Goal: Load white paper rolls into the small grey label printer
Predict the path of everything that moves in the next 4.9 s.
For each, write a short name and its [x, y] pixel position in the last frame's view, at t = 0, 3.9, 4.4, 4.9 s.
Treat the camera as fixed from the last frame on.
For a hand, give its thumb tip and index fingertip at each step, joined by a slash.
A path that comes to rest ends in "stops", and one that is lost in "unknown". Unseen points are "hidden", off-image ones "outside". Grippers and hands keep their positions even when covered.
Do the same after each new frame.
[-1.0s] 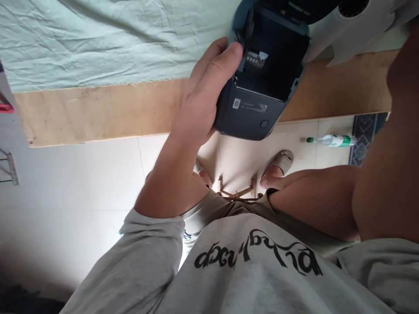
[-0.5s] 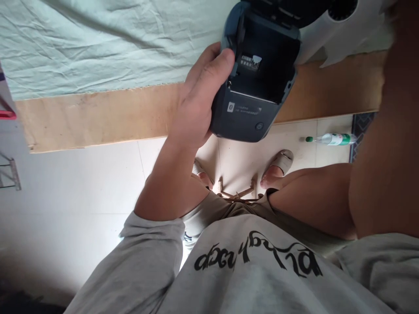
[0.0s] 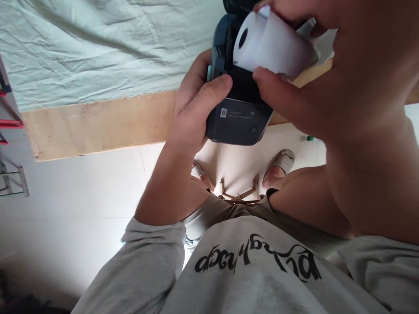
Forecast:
white paper roll with narrow core: [274, 45] hidden hidden [341, 36]
left hand: [225, 70]/[232, 58] [222, 71]/[237, 82] [221, 66]/[240, 71] [222, 65]/[243, 69]

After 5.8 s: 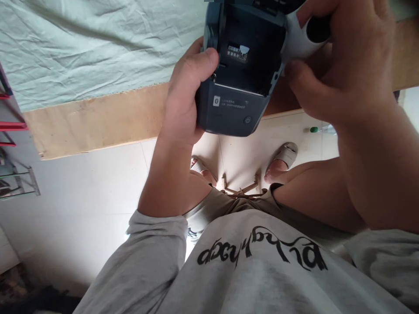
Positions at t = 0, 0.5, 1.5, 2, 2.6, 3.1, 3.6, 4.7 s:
white paper roll with wide black core: [306, 37] [306, 39] [318, 34] [299, 28] hidden hidden [250, 86] [248, 103]
left hand: [212, 49]/[236, 48] [211, 47]/[234, 49] [214, 45]/[234, 49] [213, 44]/[232, 50] [213, 44]/[233, 45] [225, 78]/outside [230, 94]/outside [206, 32]/[253, 30]
right hand: [307, 71]/[303, 18] [299, 72]/[303, 14] [303, 67]/[313, 12] unknown

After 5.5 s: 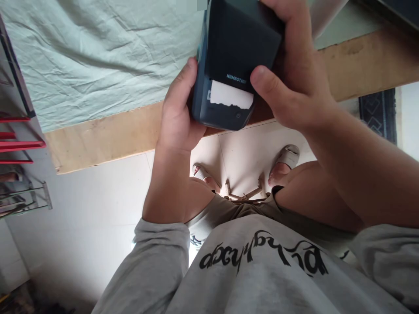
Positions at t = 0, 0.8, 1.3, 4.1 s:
white paper roll with wide black core: [231, 94] [230, 89] [225, 92] [307, 18]
left hand: [186, 60]/[218, 55] [189, 43]/[233, 47] [189, 44]/[219, 57] [170, 42]/[224, 48]
right hand: [259, 84]/outside [256, 84]/[264, 8] [258, 92]/[257, 18] [294, 46]/outside

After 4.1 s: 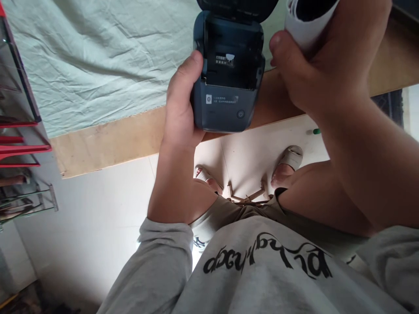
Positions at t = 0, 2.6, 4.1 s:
white paper roll with narrow core: hidden [237, 27] [232, 80]
white paper roll with wide black core: [309, 22] hidden [289, 39]
left hand: [171, 52]/[225, 56] [201, 64]/[220, 61] [225, 95]/[209, 27]
right hand: [296, 51]/outside [243, 67]/outside unknown

